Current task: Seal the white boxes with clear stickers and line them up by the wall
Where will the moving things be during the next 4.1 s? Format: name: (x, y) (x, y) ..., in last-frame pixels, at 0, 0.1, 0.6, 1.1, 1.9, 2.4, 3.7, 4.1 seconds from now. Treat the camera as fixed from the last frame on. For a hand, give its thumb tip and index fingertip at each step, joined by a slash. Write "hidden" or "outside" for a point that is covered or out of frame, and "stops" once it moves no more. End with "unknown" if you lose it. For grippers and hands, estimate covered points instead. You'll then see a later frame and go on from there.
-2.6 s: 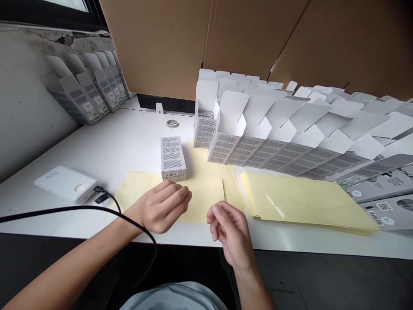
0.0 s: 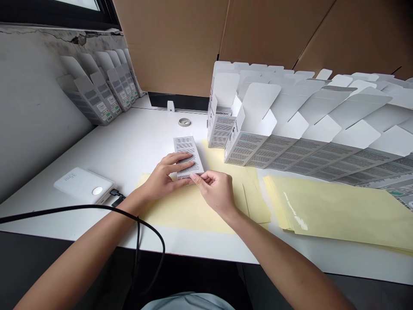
left hand: (193, 182)/(197, 164) (194, 182)/(197, 163) (192, 180)/(197, 164) (193, 181)/(197, 164) (193, 182)/(197, 163) (193, 183)/(197, 163) (193, 181)/(197, 163) (182, 157)/(173, 148)
right hand: (191, 174)/(197, 186) (192, 174)/(202, 183) (187, 175)/(194, 171) (192, 173)/(196, 172) (192, 173)/(195, 172) (190, 170)/(197, 161) (188, 174)/(192, 163) (195, 165)/(198, 176)

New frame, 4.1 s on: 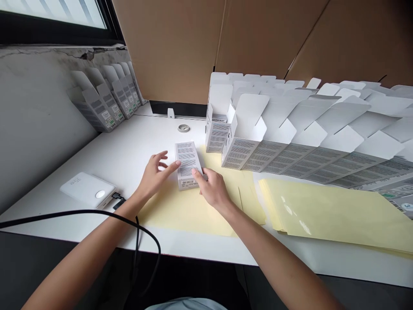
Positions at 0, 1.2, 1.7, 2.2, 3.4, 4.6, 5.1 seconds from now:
white printed carton: (188, 164) (219, 138) stops
white printed carton: (97, 111) (97, 111) (102, 108) (111, 119) (173, 163) stops
yellow sticker backing sheet: (187, 209) (187, 209) (187, 209) (187, 209) (181, 219) (196, 225) (193, 229)
left hand: (180, 162)/(172, 153) (176, 133)/(172, 127) (116, 102)/(103, 104) (100, 106)/(103, 104) (204, 223)/(215, 198) (228, 211)/(212, 206) (226, 215)/(213, 212)

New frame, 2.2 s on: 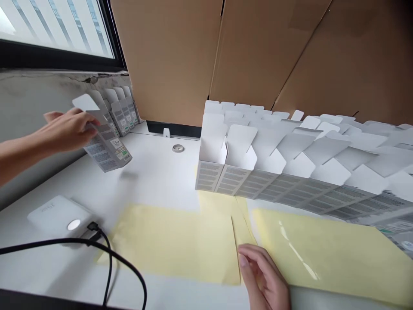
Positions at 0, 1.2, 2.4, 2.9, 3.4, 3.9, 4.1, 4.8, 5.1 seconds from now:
white printed carton: (103, 140) (162, 188) stops
yellow sticker backing sheet: (176, 241) (168, 255) (184, 265) (180, 270) (178, 275) (178, 279) stops
left hand: (94, 129)/(97, 126) (192, 267)/(205, 234) (218, 254)/(202, 246) (217, 258)/(203, 252) (216, 263)/(203, 261) (210, 253)/(204, 261) stops
right hand: (242, 258)/(237, 255) (245, 273)/(250, 243) (221, 238)/(223, 228) (215, 243)/(221, 232) (212, 252)/(242, 255) (212, 257)/(240, 258) (211, 255)/(239, 257) stops

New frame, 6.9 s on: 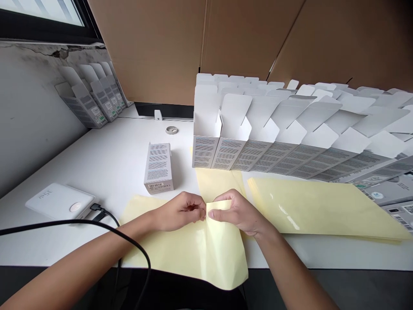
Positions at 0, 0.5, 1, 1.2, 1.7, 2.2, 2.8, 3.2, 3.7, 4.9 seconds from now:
yellow sticker backing sheet: (184, 238) (185, 229) (179, 228) stops
small clear sticker: (206, 213) (200, 201) (187, 189) (189, 201) (168, 187) (164, 183) (163, 182) (164, 182) (165, 182) hidden
left hand: (202, 217)/(203, 221) (200, 202)/(197, 212) (180, 194)/(182, 195) (176, 197)/(179, 200) (160, 189)/(166, 171) (166, 185)/(169, 172) unknown
right hand: (208, 214)/(214, 206) (219, 204)/(218, 195) (202, 189)/(198, 207) (190, 197)/(195, 206) (169, 184)/(173, 193) (164, 180)/(167, 187) (164, 181)/(168, 187) (163, 181)/(169, 187) (164, 179)/(170, 191) (165, 177)/(167, 167)

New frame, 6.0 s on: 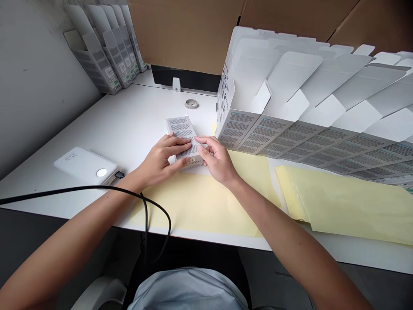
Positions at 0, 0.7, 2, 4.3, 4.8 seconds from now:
white printed carton: (185, 141) (183, 143) (186, 141) (216, 69) (216, 69)
white printed carton: (100, 66) (100, 66) (100, 66) (104, 64) (124, 84)
left hand: (189, 159)/(196, 147) (187, 153)/(194, 148) (181, 161)/(190, 150) (117, 52)/(104, 42) unknown
right hand: (197, 144)/(192, 141) (194, 153)/(189, 141) (198, 151)/(189, 140) unknown

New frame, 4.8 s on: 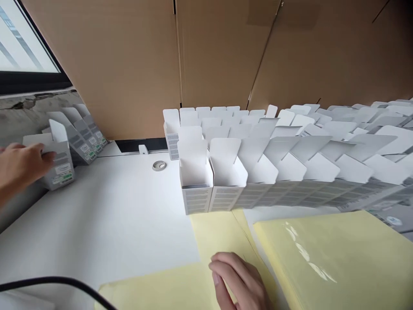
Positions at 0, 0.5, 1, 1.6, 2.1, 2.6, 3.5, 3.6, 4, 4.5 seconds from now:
white printed carton: (80, 173) (106, 196) (141, 228) (139, 234) stops
yellow sticker backing sheet: (168, 291) (168, 291) (175, 294) (179, 298) (170, 301) (171, 299) outside outside outside outside
right hand: (225, 271)/(210, 276) (247, 267)/(238, 264) (224, 289)/(225, 263) outside/(218, 280) outside/(214, 303) outside/(210, 297) outside outside outside outside

